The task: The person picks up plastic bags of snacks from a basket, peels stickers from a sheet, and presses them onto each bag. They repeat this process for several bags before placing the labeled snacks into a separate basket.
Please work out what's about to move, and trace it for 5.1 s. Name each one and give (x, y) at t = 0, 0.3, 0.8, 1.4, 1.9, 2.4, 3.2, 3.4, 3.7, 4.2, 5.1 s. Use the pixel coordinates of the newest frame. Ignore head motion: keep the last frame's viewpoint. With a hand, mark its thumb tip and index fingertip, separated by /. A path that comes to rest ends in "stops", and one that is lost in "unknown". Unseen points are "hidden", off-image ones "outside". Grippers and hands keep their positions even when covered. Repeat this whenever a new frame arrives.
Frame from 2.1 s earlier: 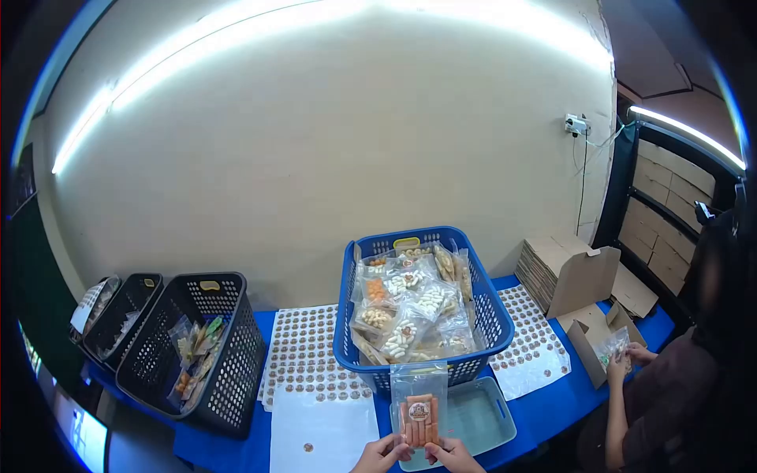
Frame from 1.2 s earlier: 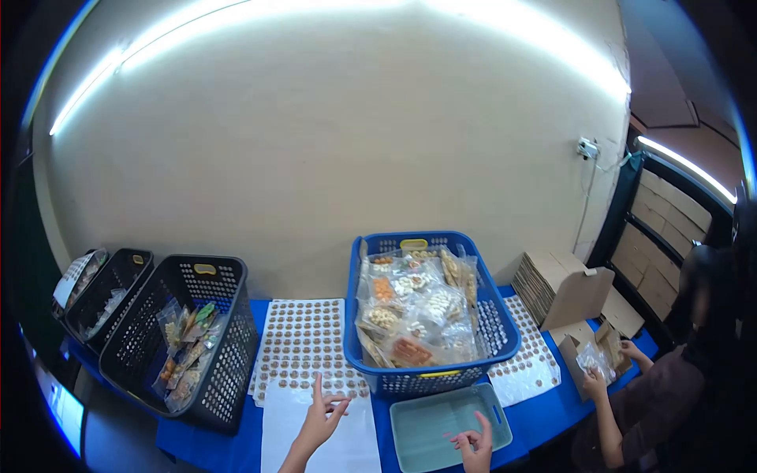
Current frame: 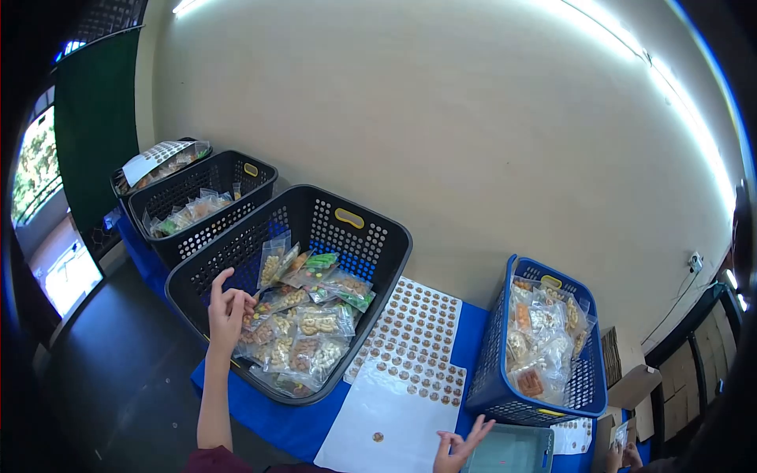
clear bag of orange ball snacks: (297, 264) (297, 264) (297, 264) (297, 264) (303, 242) (420, 380) (340, 373) (295, 340) (295, 337) (294, 340) (300, 341)
left hand: (243, 297)/(234, 277) (246, 298)/(236, 279) (300, 250)/(304, 234) (302, 293)/(293, 279) (302, 228)/(304, 214) (392, 357)/(402, 344) (354, 396)/(351, 371) (302, 357)/(293, 334) (300, 353)/(293, 333) (304, 353)/(291, 334) (309, 355)/(299, 337)
right hand: (450, 437)/(490, 421) (463, 428)/(468, 419) (471, 417)/(458, 410) (483, 443)/(478, 434) (426, 424)/(425, 415) (423, 443)/(426, 413) (395, 449)/(389, 439) (399, 436)/(393, 432) (405, 397)/(412, 393) (396, 398)/(419, 388) (397, 400)/(417, 387)

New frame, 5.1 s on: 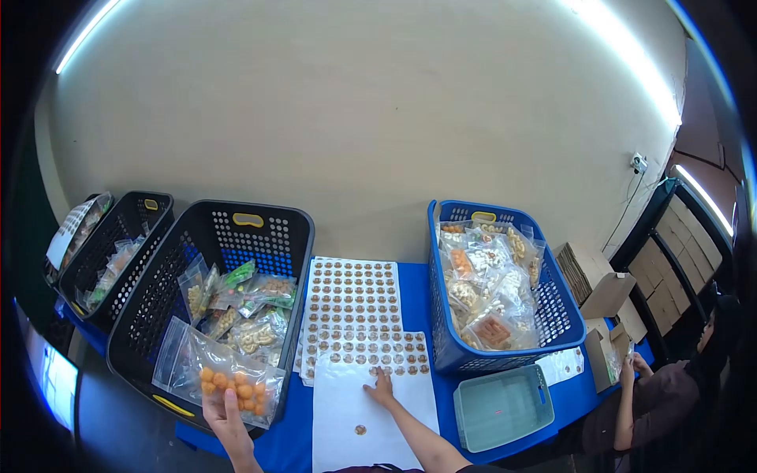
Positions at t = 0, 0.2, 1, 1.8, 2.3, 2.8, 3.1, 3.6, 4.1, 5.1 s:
clear bag of orange ball snacks: (220, 376) (221, 376) (227, 377) (388, 391) (383, 396) (389, 403) (378, 402) (396, 422) (424, 422) (508, 401)
round brown sticker: (374, 370) (375, 371) (387, 399) (400, 408) (391, 407) (392, 410) hidden hidden hidden hidden
left hand: (227, 391)/(214, 373) (227, 392)/(212, 373) (239, 395)/(227, 377) (386, 410)/(388, 387) (388, 417)/(383, 391) (388, 421)/(387, 401) (375, 408)/(379, 398) (397, 430)/(397, 419) (422, 428)/(422, 417) (515, 409)/(510, 398)
right hand: (365, 386)/(379, 367) (365, 388)/(375, 369) (388, 399)/(389, 398) (411, 410)/(418, 394) (401, 411)/(413, 398) (395, 407)/(399, 404) (397, 416)/(394, 394) (406, 426)/(405, 419) (439, 427)/(434, 419) (525, 404)/(517, 400)

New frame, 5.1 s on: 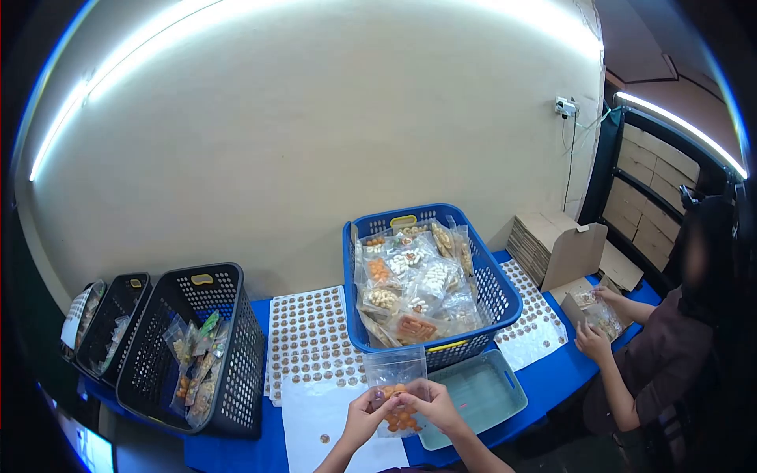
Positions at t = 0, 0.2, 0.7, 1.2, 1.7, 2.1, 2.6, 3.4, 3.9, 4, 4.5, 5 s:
clear bag of orange ball snacks: (399, 394) (405, 398) (409, 405) (429, 402) (425, 401) (432, 400) (430, 405) (423, 409) (420, 421) (415, 420) (294, 413) (385, 436)
left hand: (394, 402)/(393, 391) (402, 407)/(401, 393) (408, 403)/(407, 399) (421, 410)/(418, 405) (419, 404)/(420, 403) (424, 407)/(425, 403) (423, 408)/(420, 402) (392, 388)/(399, 385) (426, 401)/(421, 405) (415, 399)/(407, 405) (254, 394)/(270, 398) (394, 399)/(399, 401)
right hand: (404, 397)/(401, 393) (412, 398)/(409, 395) (416, 412)/(415, 403) (430, 399)/(427, 395) (429, 402)/(427, 397) (436, 402)/(432, 397) (433, 409)/(429, 405) (430, 421)/(428, 413) (431, 411)/(436, 409) (422, 414)/(427, 412) (416, 424)/(414, 420) (407, 426)/(396, 416)

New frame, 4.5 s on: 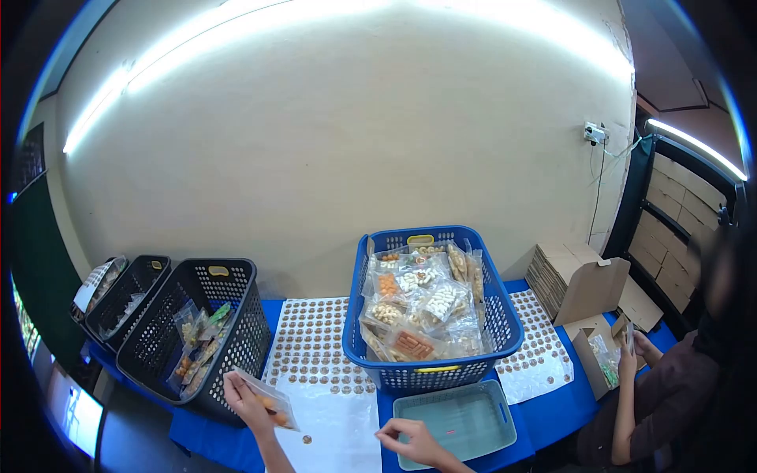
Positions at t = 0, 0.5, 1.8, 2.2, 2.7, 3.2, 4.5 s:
clear bag of orange ball snacks: (266, 402) (348, 443) (292, 409) (402, 404) (376, 418) (401, 417) (449, 339)
left hand: (233, 376)/(247, 384) (368, 410)/(373, 413) (258, 388)/(272, 396) (369, 416)/(346, 395) (381, 431)/(379, 419) (401, 438)/(407, 434) (244, 413)/(245, 403)
right hand: (381, 438)/(380, 434) (367, 437)/(358, 425) (376, 454)/(380, 449) (401, 431)/(405, 415) (381, 466)/(390, 435) (421, 447)/(415, 438) (422, 376)/(439, 354)

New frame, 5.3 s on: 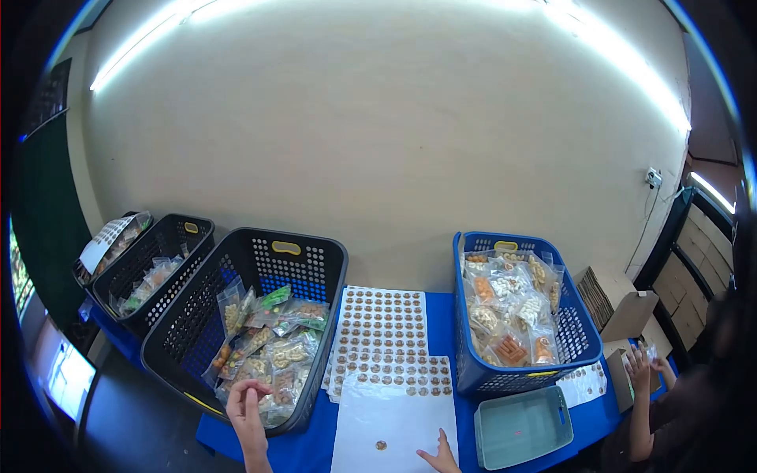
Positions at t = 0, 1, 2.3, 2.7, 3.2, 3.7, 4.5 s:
clear bag of orange ball snacks: (220, 357) (221, 355) (422, 433) (434, 421) (392, 420) (368, 404) (271, 367)
left hand: (251, 388)/(257, 384) (219, 371)/(220, 366) (380, 426)/(395, 420) (397, 430)/(398, 414) (392, 430)/(393, 428) (370, 425)/(375, 419) (268, 376)/(275, 365)
right hand: (418, 453)/(443, 429) (412, 459)/(421, 447) (430, 436)/(409, 445) (442, 434)/(425, 430) (402, 449)/(398, 450) (386, 447)/(382, 455) (396, 428)/(402, 425)

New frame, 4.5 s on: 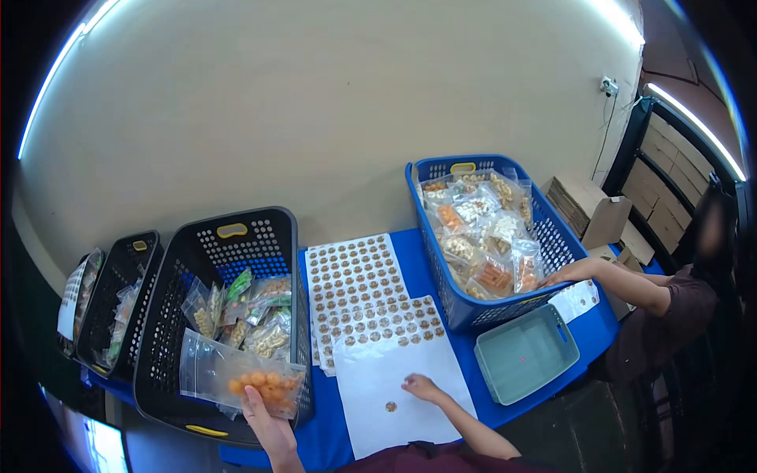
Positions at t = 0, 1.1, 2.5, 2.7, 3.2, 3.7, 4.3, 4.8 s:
clear bag of orange ball snacks: (245, 376) (247, 376) (384, 379) (384, 378) (384, 379) (375, 378) (380, 384) (403, 394)
round brown sticker: hidden (404, 341) (388, 386) (388, 383) (388, 384) (384, 382) (397, 398) (407, 410)
left hand: (245, 388)/(249, 372) (252, 389)/(250, 374) (372, 382)/(386, 381) (372, 380)/(385, 380) (382, 388)/(387, 381) (380, 389)/(381, 379) (379, 394)/(378, 389) (400, 413)/(397, 397)
right hand: (401, 386)/(405, 380) (400, 362)/(406, 340) (396, 380)/(401, 363) (397, 379)/(402, 362) (395, 384)/(403, 366) (390, 391)/(390, 373) (393, 409)/(397, 400) (422, 407)/(416, 405)

